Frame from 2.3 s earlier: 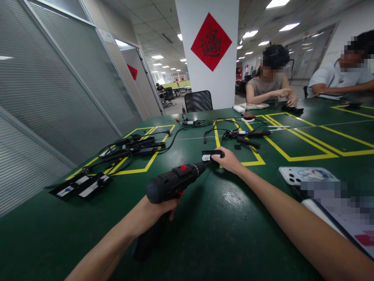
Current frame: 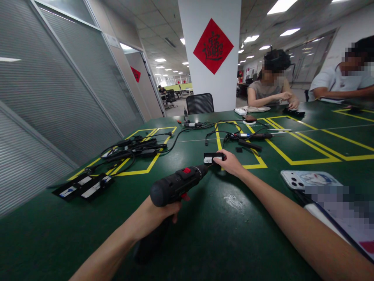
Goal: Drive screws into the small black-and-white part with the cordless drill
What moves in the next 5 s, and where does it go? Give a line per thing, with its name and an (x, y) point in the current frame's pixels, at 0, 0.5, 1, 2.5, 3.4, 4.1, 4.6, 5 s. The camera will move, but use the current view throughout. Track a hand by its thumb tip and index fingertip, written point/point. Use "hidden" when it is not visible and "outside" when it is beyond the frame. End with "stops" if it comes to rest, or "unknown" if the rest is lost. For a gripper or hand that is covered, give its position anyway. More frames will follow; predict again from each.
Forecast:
left hand: (182, 205)/(187, 188) (183, 206)/(183, 204) (182, 205)/(185, 198) (183, 204)/(185, 199) (183, 203)/(186, 199) (184, 204)/(186, 198) (184, 204)/(184, 205) (183, 204)/(185, 199)

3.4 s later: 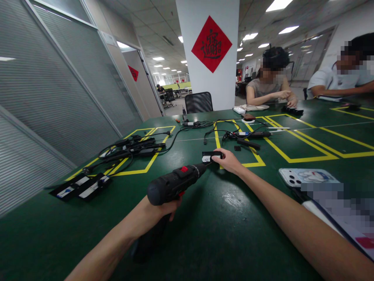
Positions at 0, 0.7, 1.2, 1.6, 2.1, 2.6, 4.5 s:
black cordless drill: (167, 197) (167, 197) (167, 197) (167, 198) (167, 197) (182, 209) (209, 235)
left hand: (181, 202)/(184, 198) (182, 202)/(184, 197) (182, 202)/(182, 203) (181, 203)/(183, 198) (181, 201)/(185, 195) (192, 212)/(194, 203) unknown

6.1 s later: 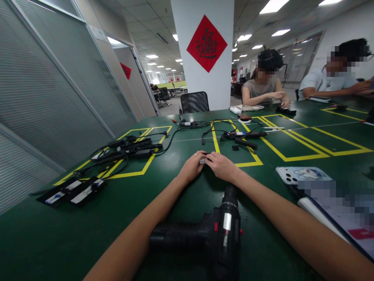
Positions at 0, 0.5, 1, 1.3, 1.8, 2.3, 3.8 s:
right hand: (212, 165)/(205, 162) (213, 164)/(204, 159) (211, 164)/(207, 159) (211, 165)/(207, 158) (210, 166)/(207, 159) (214, 162)/(209, 158) (222, 145)/(219, 143)

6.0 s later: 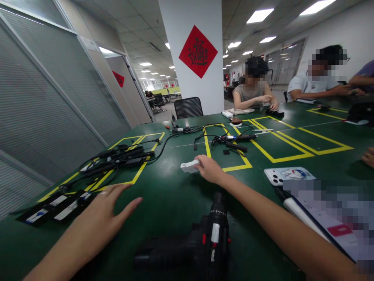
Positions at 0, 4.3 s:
small black-and-white part: (191, 165) (65, 244)
left hand: (139, 198)/(135, 186) (148, 205)/(145, 195)
right hand: (197, 166)/(195, 163) (177, 186)/(165, 187)

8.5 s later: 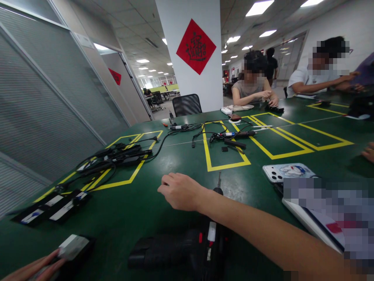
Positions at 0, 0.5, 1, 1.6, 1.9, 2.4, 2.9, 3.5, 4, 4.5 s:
small black-and-white part: hidden hidden hidden (176, 174) (180, 168) (184, 169) (195, 166) (193, 166) (196, 165) (198, 166)
right hand: (165, 193)/(165, 194) (165, 194)/(164, 194) (162, 191)/(160, 190) (184, 174)/(177, 175) (188, 170)/(184, 173) (188, 170)/(187, 169) (194, 177)/(191, 165) (196, 175)/(194, 161) (193, 167)/(196, 159) (200, 147)/(200, 149)

